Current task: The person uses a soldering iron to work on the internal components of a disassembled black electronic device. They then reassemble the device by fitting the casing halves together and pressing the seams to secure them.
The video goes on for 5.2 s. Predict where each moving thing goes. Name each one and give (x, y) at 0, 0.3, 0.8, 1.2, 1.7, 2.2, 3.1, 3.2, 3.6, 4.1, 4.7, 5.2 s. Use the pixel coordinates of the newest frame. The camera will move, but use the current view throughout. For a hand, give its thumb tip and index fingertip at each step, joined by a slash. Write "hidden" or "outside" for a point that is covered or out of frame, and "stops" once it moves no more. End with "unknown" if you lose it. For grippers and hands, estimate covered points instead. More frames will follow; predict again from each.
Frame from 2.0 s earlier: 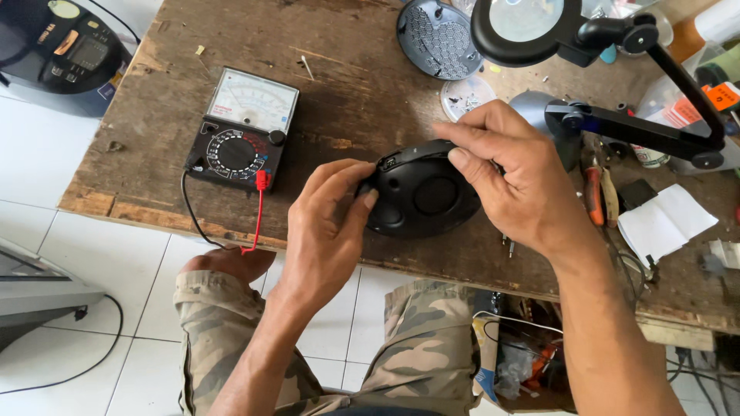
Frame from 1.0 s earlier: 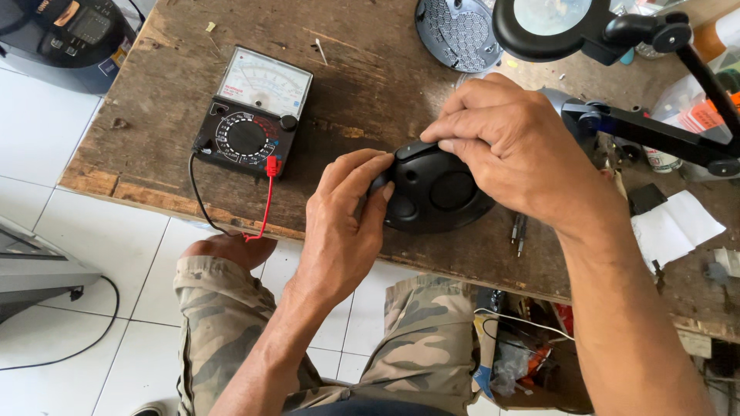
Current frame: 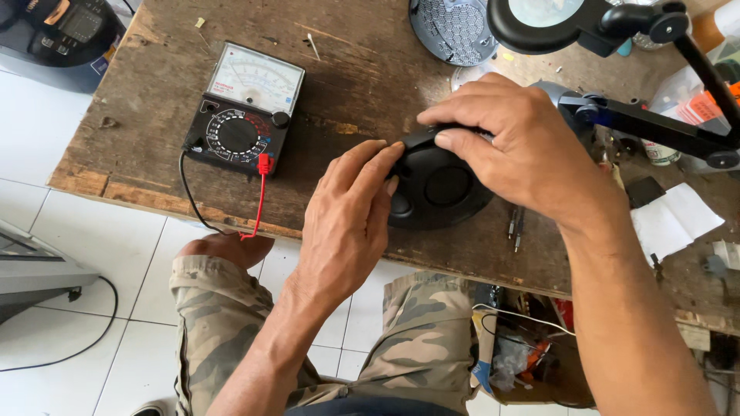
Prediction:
round black speaker casing: (434, 181) (434, 182) (435, 182) (432, 180) (437, 182) (438, 183) (451, 182) (449, 182) (450, 183) (453, 182) (444, 183) (445, 183)
left hand: (387, 181)/(398, 146) (417, 175)/(414, 124) (403, 163)/(423, 134) (403, 156)/(413, 132) (402, 143)/(411, 136) (409, 141)/(412, 139) (442, 179)/(439, 134) (436, 177)/(443, 132) (431, 180)/(460, 136) (479, 188)/(464, 137) (504, 178)/(487, 157) (507, 180)/(489, 169)
right hand: (436, 135)/(420, 119) (454, 134)/(438, 131) (450, 143)/(431, 133) (440, 139)/(424, 123) (436, 136)/(417, 131) (432, 137)/(422, 134) (488, 155)/(481, 136) (492, 158)/(485, 138) (497, 171)/(499, 153) (505, 183)/(512, 170) (507, 199)/(509, 189) (502, 206)/(509, 180)

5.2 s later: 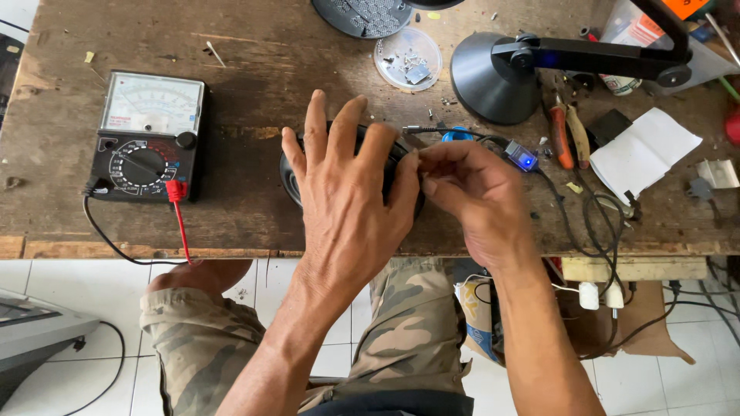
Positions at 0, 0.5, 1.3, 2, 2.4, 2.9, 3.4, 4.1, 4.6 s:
round black speaker casing: (353, 174) (361, 184) (337, 168) (345, 183) (347, 188) (349, 185) (346, 183) (353, 173) (352, 172)
left hand: (409, 159)/(391, 151) (410, 164)/(409, 158) (315, 151)/(299, 125) (358, 192)/(365, 184) (346, 201)/(353, 182) (350, 192)/(353, 178) (376, 203)/(354, 170) (377, 177)/(360, 151) (378, 183)/(364, 154)
right hand: (423, 184)/(427, 155) (413, 206)/(416, 182) (399, 177)/(406, 166) (399, 209)/(408, 197) (391, 225)/(401, 204) (390, 221)/(403, 199) (399, 212)/(408, 194) (415, 201)/(415, 184) (413, 193)/(415, 185)

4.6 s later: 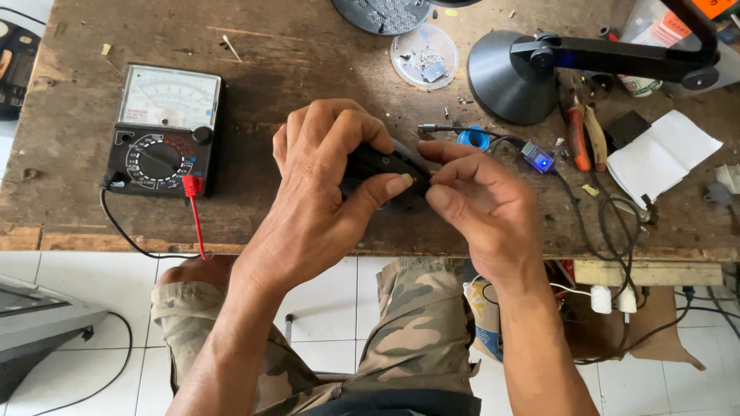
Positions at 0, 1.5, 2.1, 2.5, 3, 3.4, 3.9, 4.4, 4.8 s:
round black speaker casing: (372, 171) (397, 177) (432, 185) (437, 183) (444, 187) (453, 189) (461, 189) (468, 185) (474, 183)
left hand: (400, 183)/(386, 153) (410, 197)/(367, 113) (440, 218)/(401, 123) (455, 212)/(419, 162) (458, 215)/(414, 134) (433, 179)/(442, 139) (451, 180)/(454, 149) (478, 217)/(476, 143) (492, 219)/(484, 144)
right hand: (434, 193)/(434, 185) (444, 187)/(452, 176) (451, 191)/(458, 183) (462, 186)/(461, 174) (463, 182)/(477, 176) (473, 179)/(481, 172) (476, 177)/(478, 171) (498, 188)/(501, 174) (493, 176)/(504, 175)

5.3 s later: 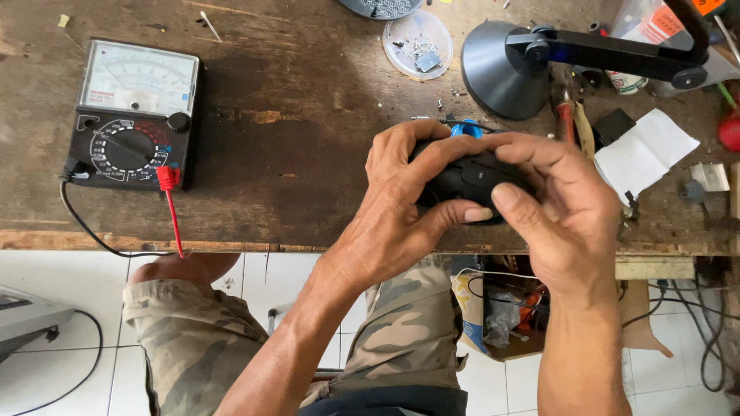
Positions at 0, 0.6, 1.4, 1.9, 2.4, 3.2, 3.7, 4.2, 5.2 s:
left hand: (485, 212)/(487, 142) (448, 172)/(468, 138) (443, 161)/(459, 152) (449, 171)/(463, 163) (445, 175)/(449, 143) (464, 181)/(470, 157) (493, 218)/(498, 147) (483, 216)/(484, 137) (462, 228)/(476, 146)
right hand: (501, 191)/(508, 155) (497, 184)/(488, 150) (486, 185)/(484, 167) (484, 196)/(489, 174) (483, 191)/(478, 142) (482, 205)/(478, 150) (508, 184)/(498, 148) (505, 178)/(491, 140) (495, 188)/(483, 157)

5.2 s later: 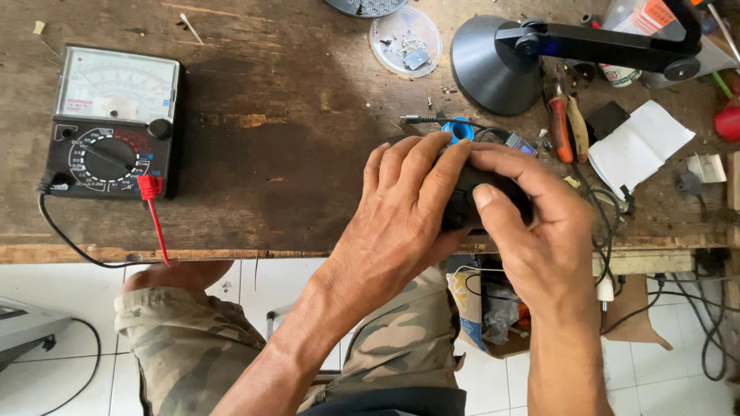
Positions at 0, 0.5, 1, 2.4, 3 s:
round black speaker casing: (465, 187) (460, 185) (455, 189) (452, 182) (444, 177)
left hand: (453, 228)/(463, 145) (472, 218)/(465, 140) (461, 222)/(451, 148) (445, 204)/(445, 153) (426, 199)/(455, 151)
right hand: (483, 188)/(470, 157) (475, 187)/(470, 154) (473, 200)/(468, 189) (497, 193)/(498, 171) (486, 171)/(494, 152)

